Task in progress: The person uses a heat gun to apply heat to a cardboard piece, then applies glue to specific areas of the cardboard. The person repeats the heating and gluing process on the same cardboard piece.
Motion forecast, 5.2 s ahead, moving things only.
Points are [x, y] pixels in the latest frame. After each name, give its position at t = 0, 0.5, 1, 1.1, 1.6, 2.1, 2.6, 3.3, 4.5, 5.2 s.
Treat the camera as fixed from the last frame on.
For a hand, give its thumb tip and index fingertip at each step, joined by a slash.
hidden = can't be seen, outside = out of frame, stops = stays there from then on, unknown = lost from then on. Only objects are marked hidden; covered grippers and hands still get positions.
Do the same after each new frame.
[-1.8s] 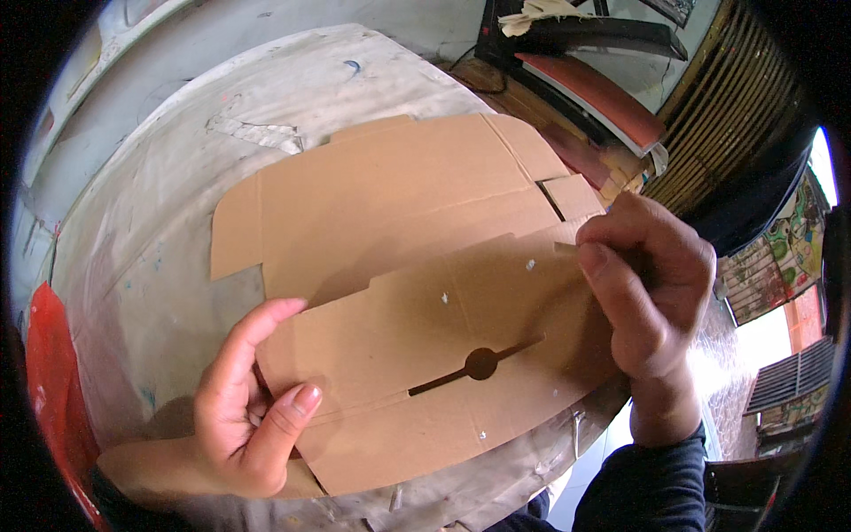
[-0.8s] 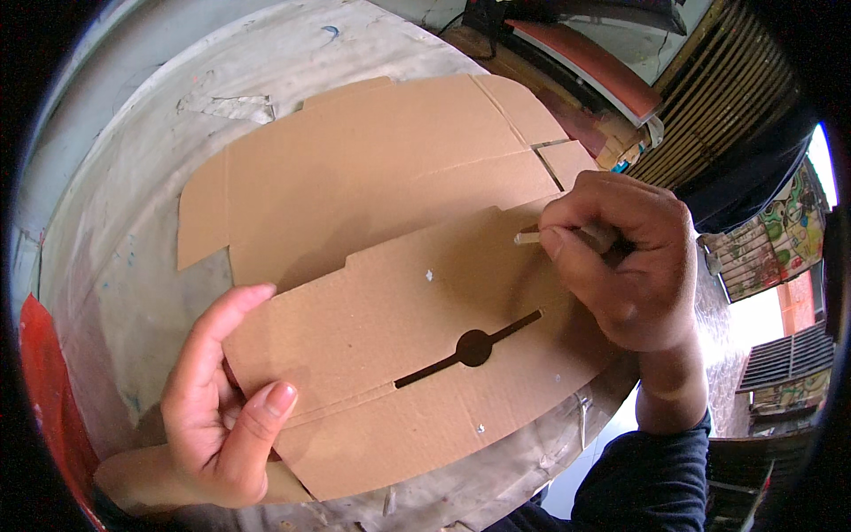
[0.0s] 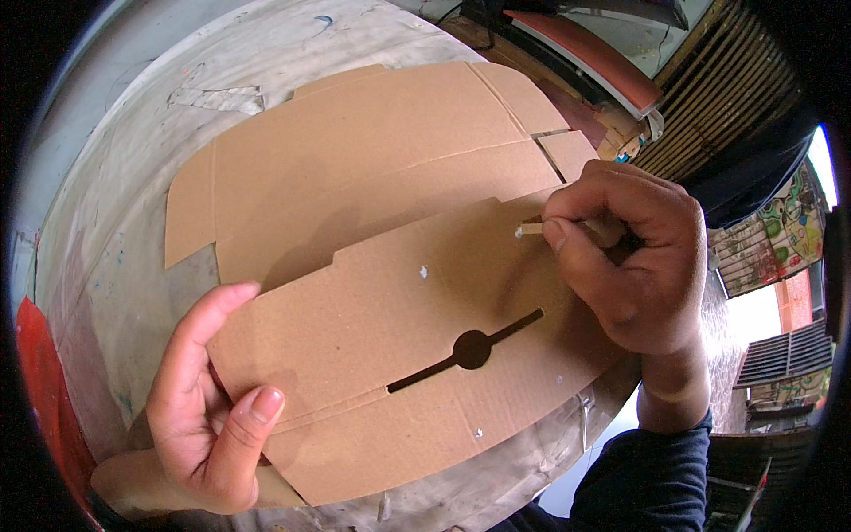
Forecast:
cardboard piece with slot and round hole: [420, 348] [417, 357] [393, 363] [391, 364] [384, 371] [383, 374] [400, 368] [423, 361] [417, 342] [418, 339]
small thin cardboard strip: [535, 227] [554, 242] [467, 266] [468, 262] [455, 270] [457, 272] [460, 267] [634, 284] [564, 377] [566, 379]
left hand: [265, 393]/[244, 271] [273, 394]/[248, 275] [271, 397]/[242, 271] [270, 403]/[246, 276] [257, 405]/[224, 276] [254, 409]/[214, 274] unknown
right hand: [564, 229]/[564, 227] [592, 262]/[589, 236] [512, 270]/[501, 256] [514, 272]/[501, 253] [498, 275]/[484, 257] [505, 274]/[491, 255] [508, 273]/[494, 253] [655, 296]/[643, 279] [595, 379]/[589, 369] [590, 376]/[593, 377]

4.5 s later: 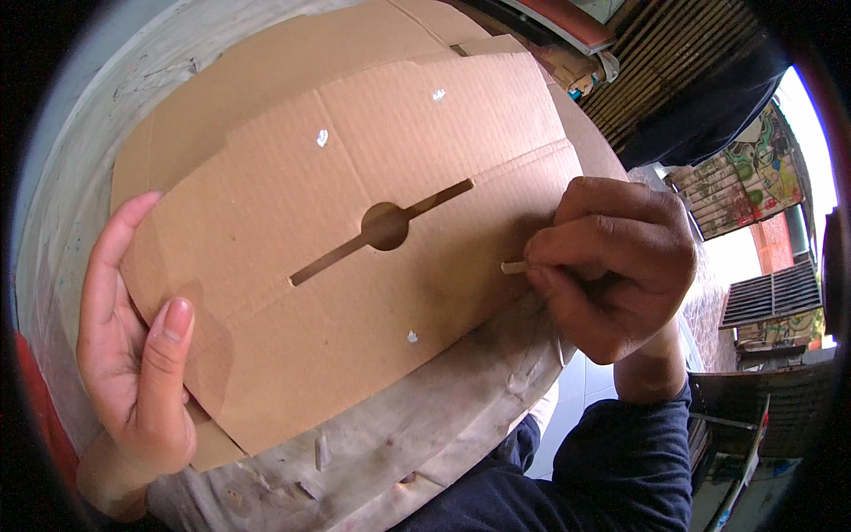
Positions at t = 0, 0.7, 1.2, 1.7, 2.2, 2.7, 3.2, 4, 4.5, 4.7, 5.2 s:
cardboard piece with slot and round hole: [339, 242] [340, 239] [341, 237] [344, 239] [343, 240] [332, 248] [325, 258] [319, 254] [318, 252] hidden hidden
small thin cardboard strip: [516, 267] [517, 269] [515, 265] [522, 264] [517, 265] [618, 207] [450, 313] [431, 310] [434, 305] stops
right hand: [554, 268]/[542, 252] [547, 263]/[549, 259] [553, 261]/[544, 248] [557, 262]/[550, 248] [554, 263]/[545, 250] [626, 226]/[620, 200] [487, 317]/[479, 313] [474, 311]/[464, 307] [473, 314]/[469, 307] [475, 310]/[471, 303] unknown

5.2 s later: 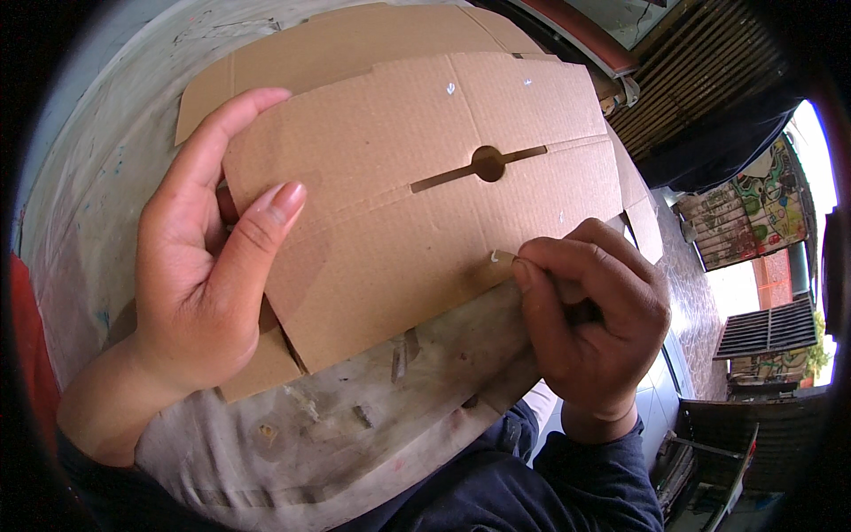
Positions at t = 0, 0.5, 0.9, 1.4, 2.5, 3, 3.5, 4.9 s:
cardboard piece with slot and round hole: hidden hidden [428, 187] [426, 187] [426, 136] [441, 135] [432, 157] [415, 162]
small thin cardboard strip: [504, 258] [503, 258] [505, 252] [508, 251] hidden hidden [572, 190] [558, 189]

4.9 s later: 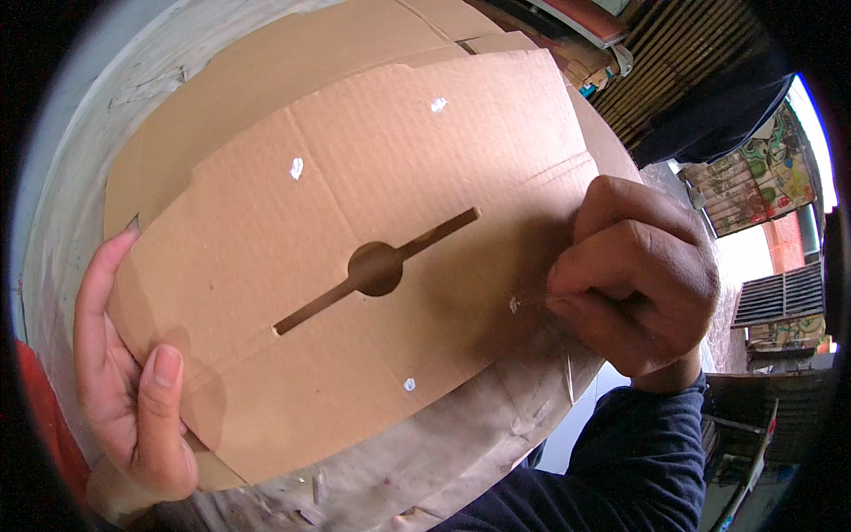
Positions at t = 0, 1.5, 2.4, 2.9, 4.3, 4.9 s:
cardboard piece with slot and round hole: [328, 281] [314, 283] [288, 280] [297, 281] hidden hidden
small thin cardboard strip: [533, 303] [598, 271] [465, 61] [424, 104] hidden [425, 101]
left hand: [156, 353]/[127, 218] [149, 356]/[112, 230] [153, 353]/[120, 224] [149, 355]/[118, 223] unknown
right hand: [542, 299]/[564, 281] [616, 290]/[621, 250] [504, 54]/[500, 54] [468, 90]/[471, 88] unknown

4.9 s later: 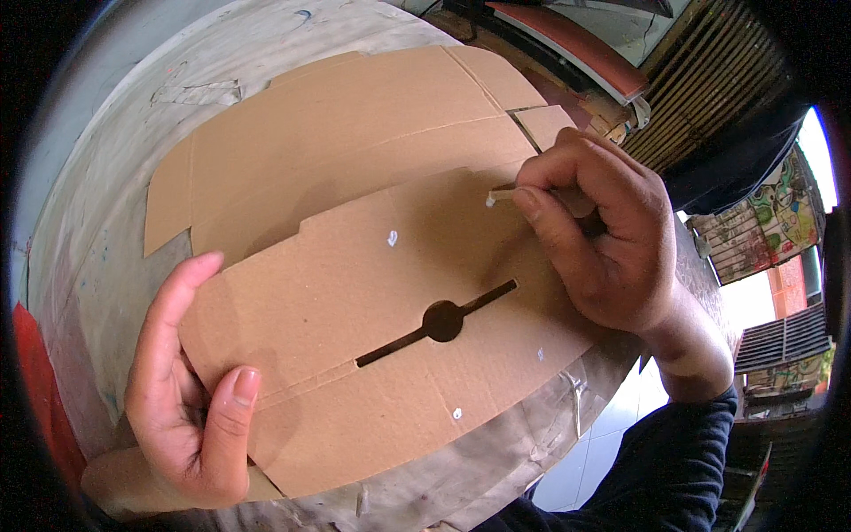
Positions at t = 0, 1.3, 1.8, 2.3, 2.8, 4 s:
cardboard piece with slot and round hole: hidden [373, 340] [385, 334] [378, 343] [369, 335] [356, 331]
small thin cardboard strip: [503, 194] [427, 237] [574, 96] [519, 185] [432, 230] [417, 229]
right hand: [540, 191]/[540, 191] [474, 223]/[466, 213] [686, 53]/[637, 57] [582, 202]/[552, 172] [487, 236]/[471, 218] [465, 235]/[456, 227]

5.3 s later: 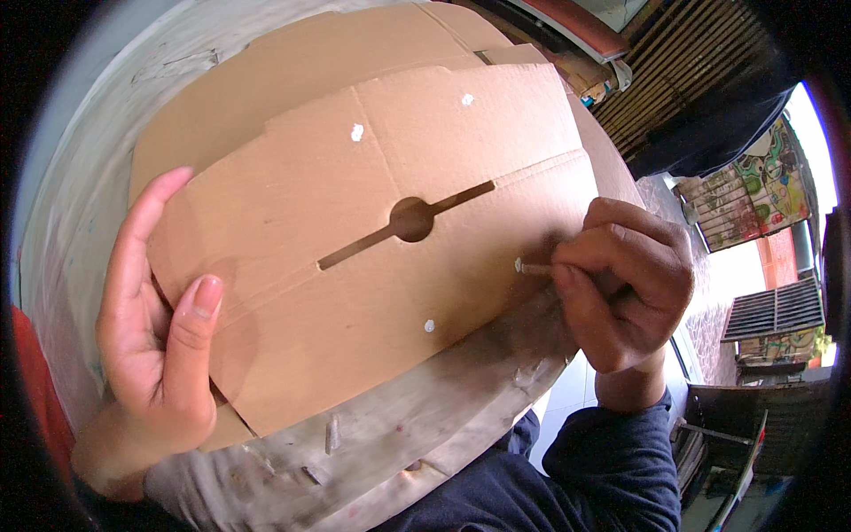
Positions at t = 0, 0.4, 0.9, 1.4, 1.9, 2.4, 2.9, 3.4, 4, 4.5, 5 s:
cardboard piece with slot and round hole: [362, 235] [363, 232] [365, 227] [367, 222] [350, 246] [343, 247] [336, 249] hidden hidden [351, 231] [402, 173]
small thin cardboard strip: [536, 269] [526, 266] [529, 259] [533, 251] [500, 351] [437, 308] [438, 314] [443, 305] [443, 309] [451, 299] [650, 202]
right hand: [569, 269]/[570, 266] [565, 265]/[563, 263] [562, 259]/[563, 259] [565, 251]/[564, 248] [510, 347]/[520, 338] [465, 322]/[467, 312] [468, 317]/[466, 315] [472, 312]/[471, 310] [473, 316]/[471, 310] [481, 309]/[480, 302] [643, 201]/[659, 181]

